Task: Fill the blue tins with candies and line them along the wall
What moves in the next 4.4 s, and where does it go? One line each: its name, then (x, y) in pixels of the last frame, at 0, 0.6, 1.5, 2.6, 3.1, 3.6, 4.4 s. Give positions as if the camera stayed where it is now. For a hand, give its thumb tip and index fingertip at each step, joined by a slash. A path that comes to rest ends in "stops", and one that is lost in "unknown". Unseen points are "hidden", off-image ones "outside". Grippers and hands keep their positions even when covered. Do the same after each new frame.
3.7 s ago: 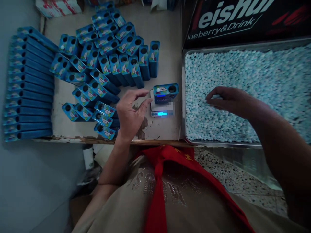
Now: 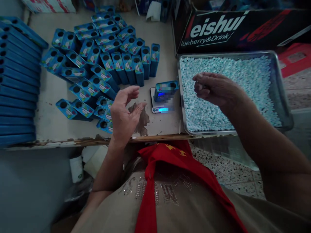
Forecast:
blue candy tin: (166, 90) (166, 90) (166, 90) outside (9, 20) (18, 28) (22, 24)
blue candy tin: (155, 59) (155, 59) (155, 59) (155, 59) (155, 59) (155, 59) (161, 74)
left hand: (146, 101)/(139, 89) (147, 104)/(141, 90) (158, 100)/(156, 87) (37, 5)/outside (22, 6)/(18, 10) (28, 15)/(20, 14) (39, 103)/(16, 72)
right hand: (190, 77)/(194, 80) (169, 87)/(169, 85) (198, 84)/(199, 81) unknown

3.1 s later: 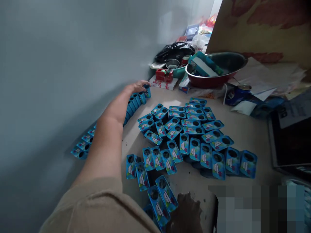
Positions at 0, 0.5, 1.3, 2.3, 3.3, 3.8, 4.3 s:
blue candy tin: (248, 164) (248, 164) (281, 213) outside (269, 221) outside outside
left hand: (156, 87)/(153, 87) (154, 87)/(151, 85) (129, 152)/(136, 135) outside (260, 218)/(260, 204) outside outside

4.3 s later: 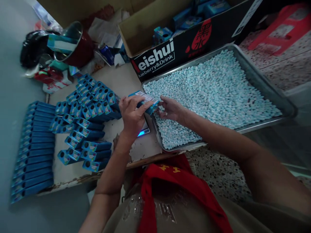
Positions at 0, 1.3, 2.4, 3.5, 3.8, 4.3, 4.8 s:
blue candy tin: (144, 102) (125, 130) (142, 119) (134, 122) stops
left hand: (144, 105)/(152, 102) (115, 143)/(101, 136) (143, 120)/(141, 115) (141, 125)/(132, 118) (132, 130)/(121, 121) (107, 151)/(94, 136) (122, 137)/(118, 124)
right hand: (159, 97)/(158, 104) (170, 104)/(168, 105) (152, 103)/(154, 109) (139, 105)/(141, 105) (163, 109)/(158, 107) (146, 109)/(148, 113) (137, 117)/(141, 116)

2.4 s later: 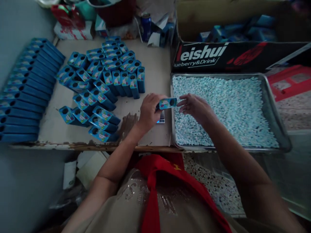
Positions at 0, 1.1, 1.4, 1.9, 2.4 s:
blue candy tin: (166, 104) (156, 105) stops
left hand: (165, 106)/(165, 100) (161, 110)/(154, 100) (153, 110)/(144, 97) (133, 119)/(122, 100) (143, 113)/(144, 98)
right hand: (183, 92)/(181, 99) (171, 89)/(173, 90) (187, 103)/(185, 99) (176, 96)/(180, 99) (168, 99)/(172, 99)

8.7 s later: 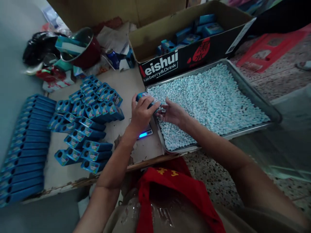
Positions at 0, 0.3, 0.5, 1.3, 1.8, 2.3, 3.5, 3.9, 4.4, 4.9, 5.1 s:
blue candy tin: (148, 101) (153, 105) (143, 108) (135, 122) (135, 122) (135, 122) (152, 115) (143, 116) (42, 161) (54, 185) (55, 183)
left hand: (153, 107)/(161, 105) (149, 105)/(152, 100) (146, 110)/(139, 105) (127, 131)/(119, 123) (125, 135)/(116, 126) (127, 133)/(118, 122) (152, 116)/(150, 111) (150, 117)/(143, 112) (32, 172)/(13, 166) (38, 184)/(35, 192) (45, 190)/(39, 189)
right hand: (166, 97)/(161, 104) (164, 99)/(161, 103) (163, 101)/(160, 102) (165, 105)/(165, 106) (164, 110)/(164, 107) (156, 111)/(157, 111) (154, 113)/(158, 112) (150, 112)/(150, 115) unknown

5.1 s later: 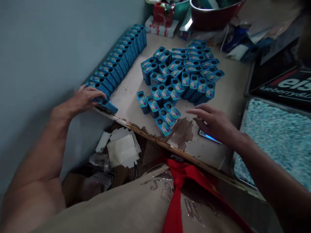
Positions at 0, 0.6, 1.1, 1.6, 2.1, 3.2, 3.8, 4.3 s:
blue candy tin: (104, 103) (103, 105) (108, 104) (115, 103) stops
blue candy tin: (172, 111) (181, 112) (233, 116) (248, 117) (226, 114) stops
right hand: (196, 117)/(184, 114) (192, 109)/(191, 114) (236, 119)/(233, 120) (281, 146)/(278, 143) (298, 115)/(282, 114) (254, 133)/(248, 132) (268, 119)/(264, 122) (249, 114)/(238, 111)

